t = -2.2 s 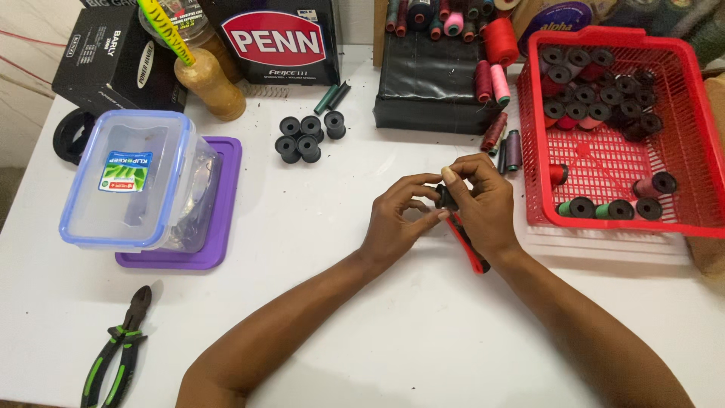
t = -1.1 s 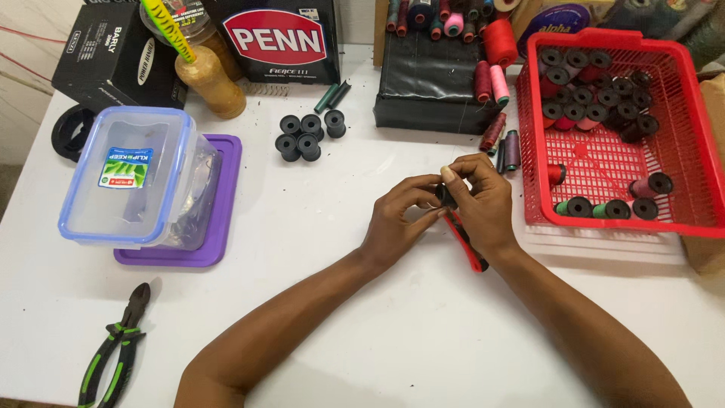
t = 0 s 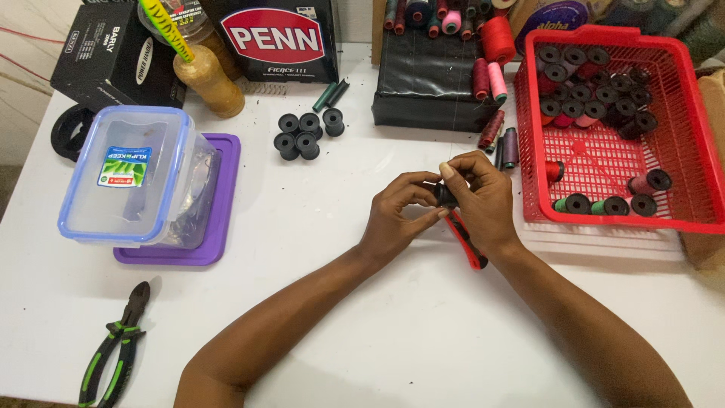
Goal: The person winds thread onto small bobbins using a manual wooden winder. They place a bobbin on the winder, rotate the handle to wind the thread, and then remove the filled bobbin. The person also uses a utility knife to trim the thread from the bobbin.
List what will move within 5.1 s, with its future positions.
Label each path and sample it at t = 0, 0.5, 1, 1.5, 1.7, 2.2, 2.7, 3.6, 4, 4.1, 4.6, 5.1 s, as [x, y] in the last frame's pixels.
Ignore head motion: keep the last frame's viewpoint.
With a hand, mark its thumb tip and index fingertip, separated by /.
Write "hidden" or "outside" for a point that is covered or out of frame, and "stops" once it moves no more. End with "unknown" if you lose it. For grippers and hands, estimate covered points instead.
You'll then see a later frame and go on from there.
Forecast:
right hand: [444, 167]/[445, 169] [444, 166]/[446, 168] [442, 168]/[444, 169] [435, 175]/[436, 176] [434, 176]/[434, 179] [437, 178]/[436, 180] [435, 180]/[433, 183] [437, 180]/[438, 181] [441, 179]/[441, 179] stops

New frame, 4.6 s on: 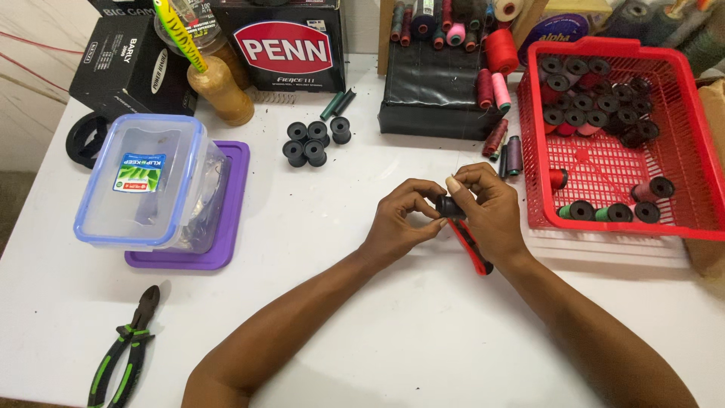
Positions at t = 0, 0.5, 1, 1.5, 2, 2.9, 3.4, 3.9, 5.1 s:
black thread bobbin: [450, 207] [451, 207] [451, 206] [449, 208] [448, 213] [445, 216] [432, 211] [439, 211] [440, 208]
left hand: [446, 222]/[436, 217] [449, 220]/[439, 208] [448, 219]/[440, 210] [448, 221]/[438, 213] [449, 223]/[436, 206] [439, 218]/[431, 205] [429, 219]/[426, 194] [435, 223]/[432, 196] outside
right hand: [447, 183]/[449, 186] [448, 183]/[451, 185] [450, 180]/[452, 184] [449, 182]/[451, 187] [443, 197]/[442, 197] [485, 192]/[501, 157] [520, 169]/[525, 149] [539, 139]/[540, 126] outside

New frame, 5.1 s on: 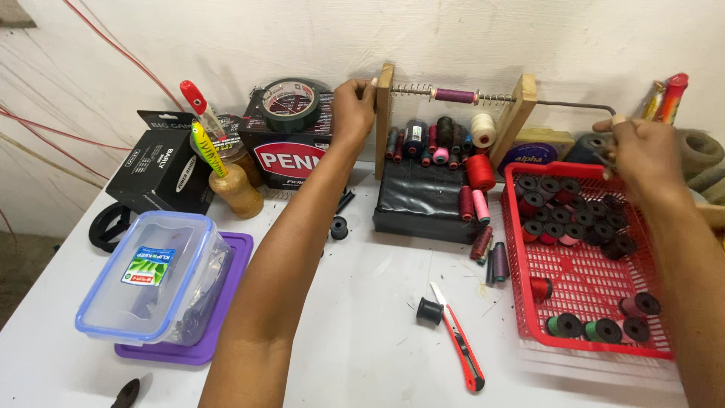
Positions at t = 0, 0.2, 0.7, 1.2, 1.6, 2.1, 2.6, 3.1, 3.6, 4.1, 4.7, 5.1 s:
metal crank rod: [561, 104] [562, 105] [553, 106] [540, 102] stops
metal coil spring: [411, 90] [411, 90] [411, 90] [425, 92] stops
left hand: [375, 80]/[377, 93] [374, 79]/[376, 94] [421, 97]/[422, 69] [419, 103]/[424, 91] [416, 96]/[418, 97] [419, 98]/[420, 97] [429, 109]/[435, 81] [434, 107]/[435, 83] [436, 101]/[432, 89] [434, 110]/[434, 86] [441, 104]/[432, 87] [429, 115]/[438, 78]
right hand: [613, 119]/[595, 128] [622, 115]/[601, 120] [599, 122]/[615, 108] [474, 112]/[483, 90] [489, 115]/[494, 94] [474, 107]/[482, 88] [476, 104]/[481, 90] [461, 106]/[463, 88] [467, 107]/[475, 83] [471, 104]/[478, 91] stops

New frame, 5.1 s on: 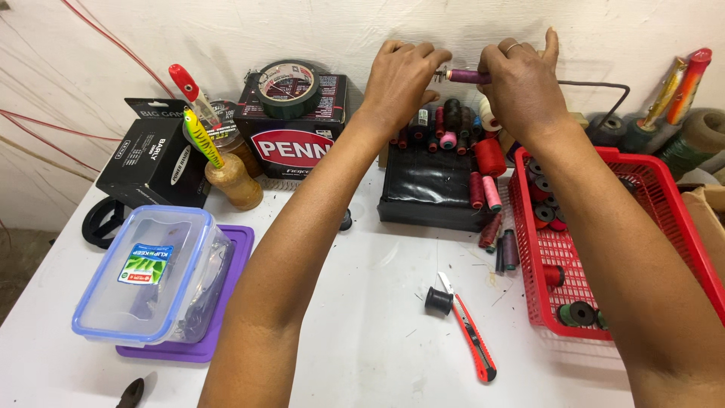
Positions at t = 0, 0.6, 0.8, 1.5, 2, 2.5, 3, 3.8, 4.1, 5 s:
metal coil spring: [437, 75] [437, 75] [438, 75] [435, 74] [418, 73] [436, 74] [435, 72] hidden hidden hidden
left hand: [436, 98]/[446, 58] [442, 85]/[434, 68] [440, 95]/[440, 62] [439, 94]/[448, 48] [395, 48]/[425, 6] [427, 92]/[442, 64] [433, 93]/[442, 60] [444, 86]/[435, 68] stops
right hand: [482, 84]/[490, 74] [481, 83]/[489, 72] [481, 85]/[490, 72] [477, 87]/[483, 72] [480, 95]/[481, 57] [511, 97]/[516, 64] [510, 106]/[516, 68] [637, 78]/[616, 100] [641, 77]/[625, 97] [649, 88]/[633, 77]

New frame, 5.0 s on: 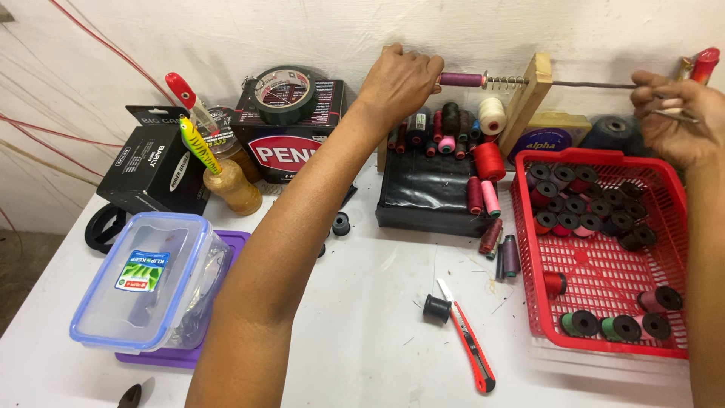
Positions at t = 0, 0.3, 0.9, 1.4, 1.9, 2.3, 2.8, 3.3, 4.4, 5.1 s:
metal crank rod: [591, 85] [590, 88] [606, 92] [612, 94] [614, 95] [617, 96] [657, 108] [647, 107] [682, 104] [703, 103]
metal coil spring: hidden hidden hidden hidden hidden [431, 74] [425, 69] [419, 65] [429, 65] [424, 41]
left hand: [439, 86]/[428, 73] [441, 87]/[429, 72] [443, 86]/[429, 72] [442, 89]/[430, 71] [432, 91]/[431, 66] [433, 88]/[422, 64] [418, 71]/[411, 67] [407, 65]/[398, 69] [403, 59]/[428, 62] [400, 59]/[421, 32]
right hand: [653, 90]/[636, 79] [654, 78]/[637, 84] [698, 50]/[677, 76] [714, 71]/[680, 85] [710, 65]/[677, 89] [691, 64]/[691, 62] [535, 80]/[552, 50] [529, 90]/[551, 69] [533, 95]/[552, 67] [535, 96]/[552, 70]

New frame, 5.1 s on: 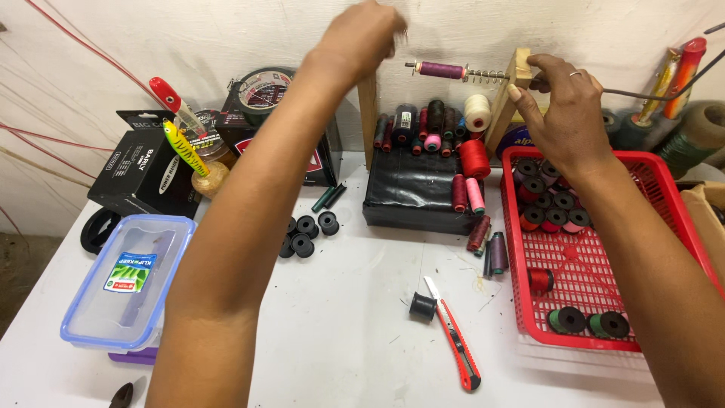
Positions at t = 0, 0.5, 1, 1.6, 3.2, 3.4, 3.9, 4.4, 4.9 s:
metal crank rod: [614, 92] [613, 91] [612, 91] [613, 91] [587, 78] [589, 79] [586, 79] [581, 79] [581, 82]
metal coil spring: [401, 37] [371, 32] hidden hidden hidden hidden hidden hidden hidden
left hand: [380, 56]/[399, 28] [405, 49]/[375, 33] [366, 56]/[374, 46] [378, 56]/[403, 53] [402, 87]/[411, 77] stops
right hand: [512, 90]/[528, 62] [509, 90]/[525, 62] [510, 90]/[525, 61] [510, 90]/[527, 62] [685, 37]/[674, 20] [665, 67]/[655, 84] [656, 75]/[656, 76] [630, 66]/[619, 82] [630, 62]/[620, 87]

